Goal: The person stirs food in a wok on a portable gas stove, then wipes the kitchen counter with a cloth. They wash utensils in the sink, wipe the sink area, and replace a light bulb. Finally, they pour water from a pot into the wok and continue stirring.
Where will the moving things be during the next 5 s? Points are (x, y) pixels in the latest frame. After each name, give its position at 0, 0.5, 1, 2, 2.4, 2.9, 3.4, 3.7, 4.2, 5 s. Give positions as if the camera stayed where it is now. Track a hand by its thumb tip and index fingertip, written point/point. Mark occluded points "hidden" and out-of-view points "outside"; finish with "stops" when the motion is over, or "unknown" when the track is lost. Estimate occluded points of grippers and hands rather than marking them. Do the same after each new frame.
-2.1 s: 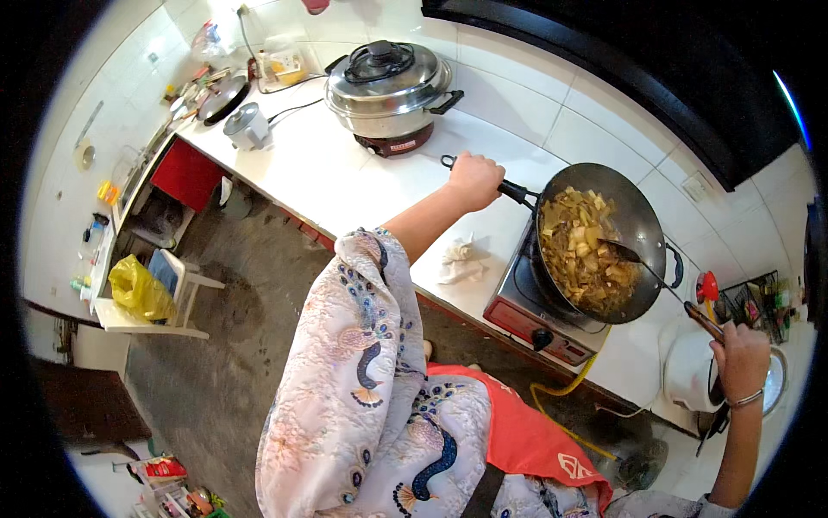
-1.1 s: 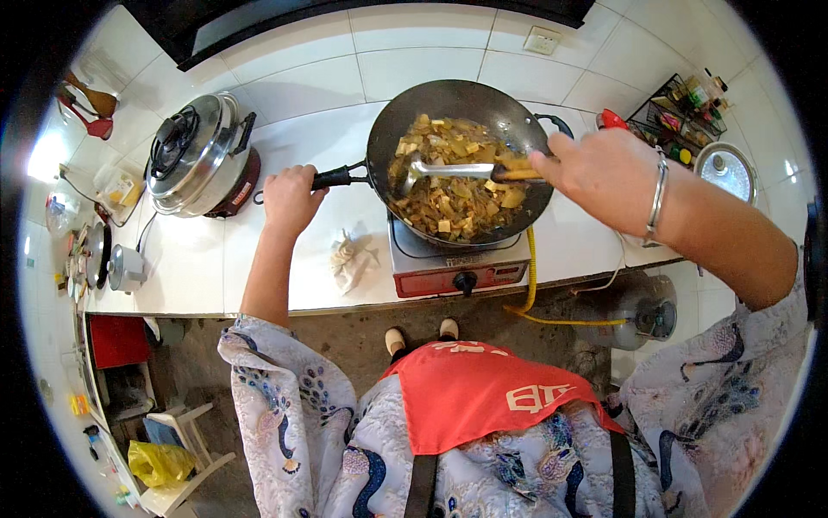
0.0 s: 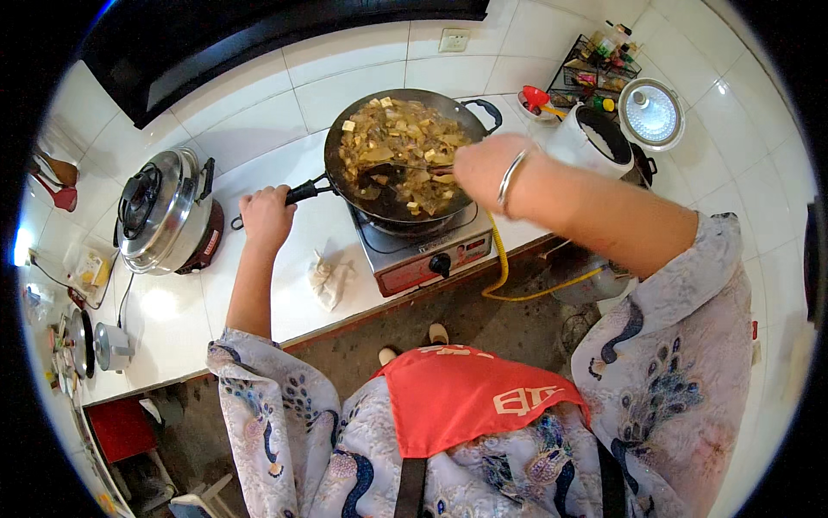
metal spatula with wooden handle: (427, 168) (471, 96) (469, 161) (494, 117) (514, 138) (490, 136) (479, 158) (475, 144) (508, 144) (482, 162)
left hand: (292, 207)/(287, 194) (291, 211)/(285, 196) (287, 211)/(282, 197) (283, 211)/(278, 197) (284, 211)/(280, 197) (285, 211)/(280, 196) (285, 211)/(280, 196) (284, 210)/(280, 194) (284, 210)/(281, 195) (332, 302)/(324, 281)
right hand: (487, 185)/(483, 163) (524, 104)/(516, 97) (564, 171)/(533, 157) (564, 133)/(553, 122) (557, 143)/(565, 153) (542, 149)/(526, 150) (556, 176)/(536, 160) (533, 166)/(516, 146) (593, 160)/(564, 141) (482, 282)/(470, 271)

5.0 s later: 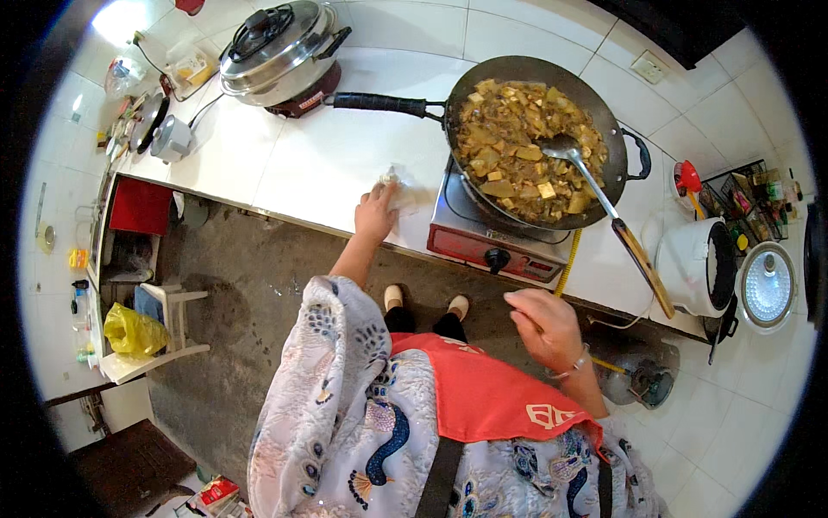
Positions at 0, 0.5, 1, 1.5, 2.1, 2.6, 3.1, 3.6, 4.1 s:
white cleaning cloth: (402, 190) (359, 250) (346, 204) (376, 167) (283, 154) (254, 112) (239, 171) (243, 167) (222, 181)
left hand: (392, 214)/(397, 192) (344, 239)/(355, 233) (312, 224)/(315, 207) (291, 236)/(296, 227) (246, 228)/(249, 223) (196, 232)/(199, 226) (191, 189)/(192, 177) (204, 197)/(204, 182) (211, 191)/(213, 189)
right hand: (518, 311)/(516, 296) (370, 263)/(376, 239) (375, 213)/(385, 205) (363, 180)/(375, 159) (269, 188)/(277, 160) (232, 136)/(245, 117) (241, 174)/(245, 165) (236, 186)/(234, 178) (219, 194)/(217, 189)

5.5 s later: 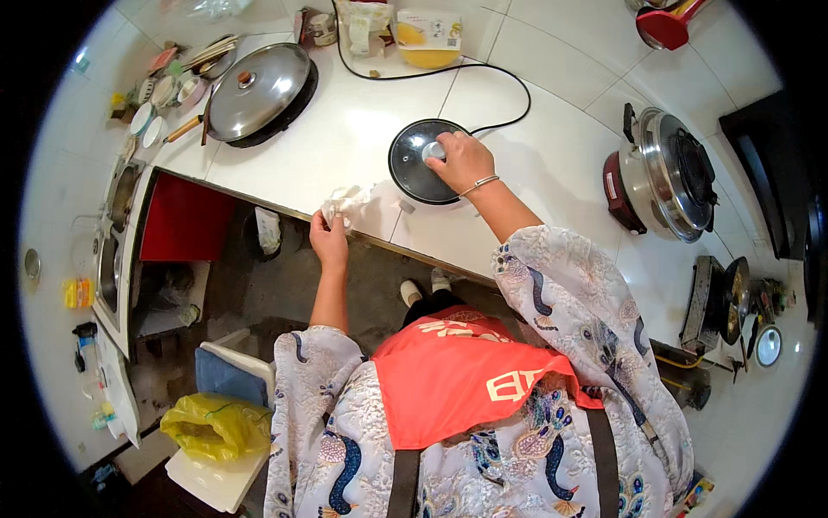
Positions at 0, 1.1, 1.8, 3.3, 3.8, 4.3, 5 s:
white cleaning cloth: (347, 206) (335, 226) (380, 248) (333, 200) (317, 221) (314, 190) (356, 108)
left hand: (337, 216)/(331, 210) (326, 233)/(321, 227) (357, 233)/(364, 234) (328, 226)/(326, 199) (297, 218)/(299, 215) (308, 204)/(308, 184) (352, 118)/(354, 101)
right hand: (430, 160)/(443, 149) (435, 152)/(443, 139) (415, 209)/(409, 186) (348, 230)/(342, 206) (337, 226)/(339, 224) (331, 208)/(329, 188) (349, 138)/(362, 116)

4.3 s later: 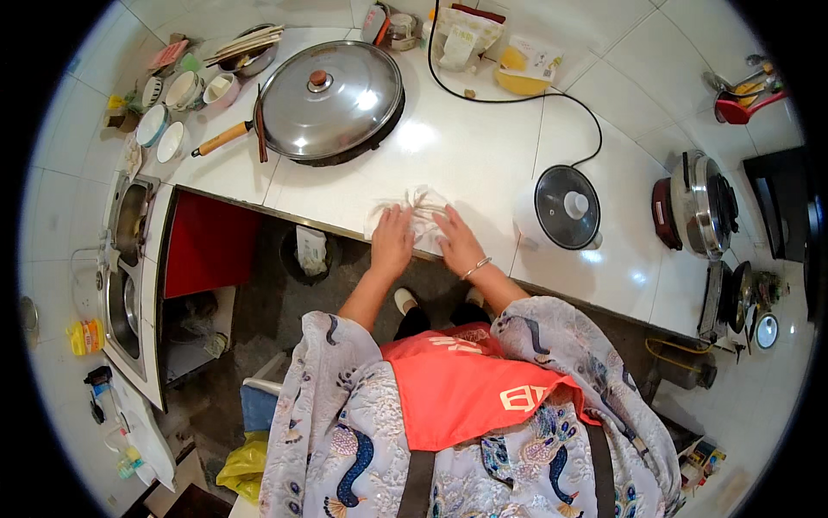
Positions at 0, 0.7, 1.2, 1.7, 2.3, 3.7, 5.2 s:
white cleaning cloth: (417, 216) (444, 124) (413, 165) (265, 177) (310, 205) (380, 223) (414, 203)
left hand: (409, 232)/(408, 210) (442, 135)/(440, 116) (410, 190)/(404, 167) (268, 189)/(263, 172) (302, 230)/(305, 213) (362, 252)/(370, 231) (370, 195)/(382, 200)
right hand: (440, 238)/(437, 216) (439, 157)/(449, 133) (420, 192)/(430, 158) (279, 203)/(285, 170) (340, 245)/(328, 224) (412, 253)/(402, 233) (448, 197)/(450, 192)

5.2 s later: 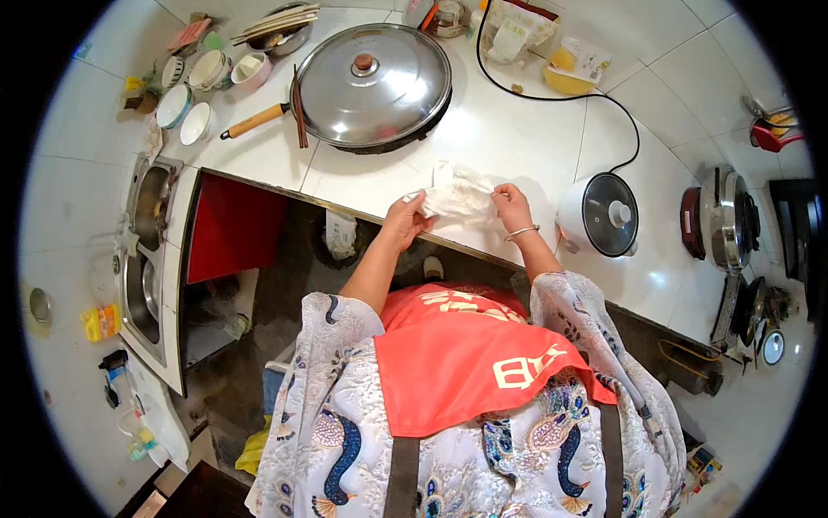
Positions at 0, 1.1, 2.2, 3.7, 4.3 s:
white cleaning cloth: (458, 197) (438, 209) (439, 180) (469, 182) (387, 183)
left hand: (415, 187)/(426, 192) (397, 226)/(393, 223) (387, 208)/(395, 195) (453, 218)/(456, 191) (361, 208)/(358, 187)
right hand: (492, 193)/(494, 188) (479, 232)/(481, 216) (488, 208)/(483, 198) (468, 224)/(475, 196) (383, 217)/(377, 188)

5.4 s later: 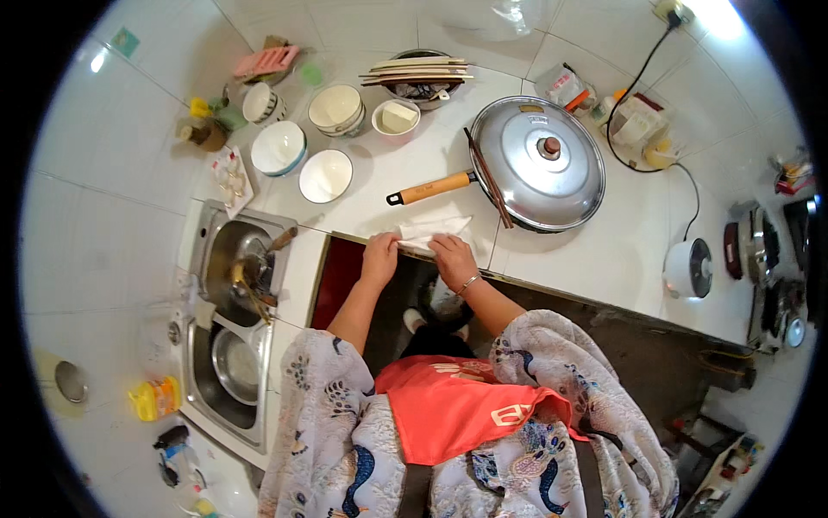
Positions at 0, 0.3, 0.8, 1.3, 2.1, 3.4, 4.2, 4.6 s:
white cleaning cloth: (431, 231) (427, 234) (409, 241) (434, 242) (461, 134) (454, 124) (472, 86) (442, 86)
metal bowl with chopsticks across it: (420, 78) (420, 78) (420, 78) (420, 78) (420, 78) (400, 68) (380, 62) (380, 62)
pink bowl with tofu block: (396, 120) (396, 120) (396, 120) (396, 120) (396, 120) (396, 120) (398, 120) (378, 133)
left hand: (395, 246)/(397, 240) (388, 245)/(378, 223) (387, 234)/(384, 218) (369, 196)/(365, 185) (356, 138)/(360, 141) (377, 85)/(382, 88) (382, 124)/(380, 121) (368, 140)/(364, 138)
right hand: (436, 259)/(429, 245) (432, 249)/(427, 246) (436, 250)/(433, 247) (457, 243)/(452, 239) (491, 124)/(485, 119) (460, 112)/(460, 111) (477, 81)/(477, 78) (459, 93)/(461, 90)

